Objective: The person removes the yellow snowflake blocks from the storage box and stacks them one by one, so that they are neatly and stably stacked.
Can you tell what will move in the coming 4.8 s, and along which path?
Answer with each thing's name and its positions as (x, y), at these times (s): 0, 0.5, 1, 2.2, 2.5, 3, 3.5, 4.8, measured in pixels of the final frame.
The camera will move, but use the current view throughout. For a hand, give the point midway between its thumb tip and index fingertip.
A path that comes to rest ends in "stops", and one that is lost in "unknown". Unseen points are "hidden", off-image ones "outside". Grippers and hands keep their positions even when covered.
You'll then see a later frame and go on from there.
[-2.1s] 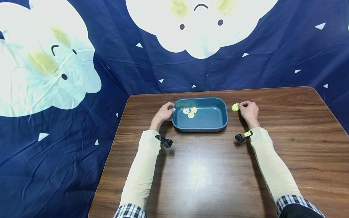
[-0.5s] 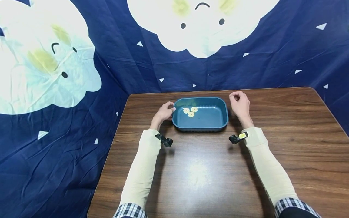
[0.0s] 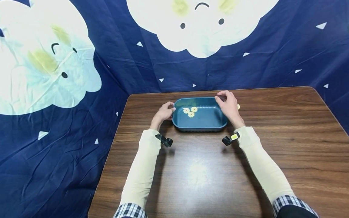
yellow snowflake block: (191, 114) (191, 114) (191, 114) (192, 116) (193, 117) (194, 117) (194, 116) (208, 101)
right hand: (213, 95) (200, 101) (193, 108) (187, 115) (189, 117) (191, 116) (191, 115) (207, 100)

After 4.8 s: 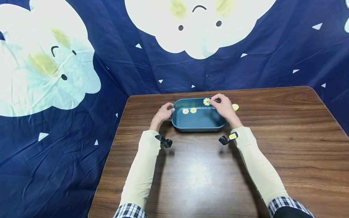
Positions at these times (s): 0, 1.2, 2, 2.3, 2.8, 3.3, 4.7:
yellow snowflake block: (207, 102) (232, 100) (235, 106) (235, 106) (235, 107) (234, 107) hidden
right hand: (206, 100) (231, 100) (237, 105) (236, 105) (236, 105) (238, 104) (223, 95)

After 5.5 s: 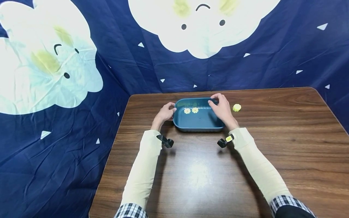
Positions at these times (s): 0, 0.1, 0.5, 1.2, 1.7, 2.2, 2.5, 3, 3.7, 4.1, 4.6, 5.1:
yellow snowflake block: (195, 110) (195, 110) (195, 110) (195, 110) (195, 110) (196, 115) (197, 115) (196, 116) (197, 110) (201, 106) (212, 101) (221, 100)
right hand: (206, 99) (205, 100) (199, 104) (193, 108) (191, 110) (192, 115) (193, 116) (193, 116) (195, 108) (200, 104) (211, 99) (221, 98)

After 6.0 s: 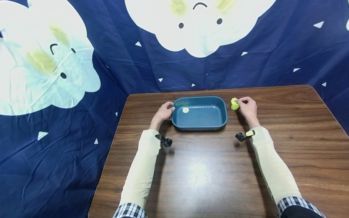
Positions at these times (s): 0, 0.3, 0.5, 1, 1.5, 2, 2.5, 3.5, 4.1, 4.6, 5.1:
right hand: (234, 100) (236, 102) (236, 103) (237, 104) (237, 103) (240, 102) (229, 95) (194, 102) (184, 108) (181, 110) (184, 114)

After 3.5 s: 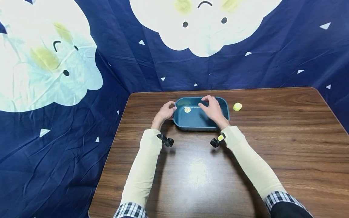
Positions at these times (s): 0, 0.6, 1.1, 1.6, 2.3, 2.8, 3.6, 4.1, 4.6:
yellow snowflake block: (188, 110) (188, 110) (187, 110) (189, 114) (189, 114) (190, 109) (205, 99) (216, 96) (230, 96)
right hand: (196, 102) (186, 108) (183, 109) (186, 114) (185, 113) (188, 108) (203, 97) (216, 94) (229, 95)

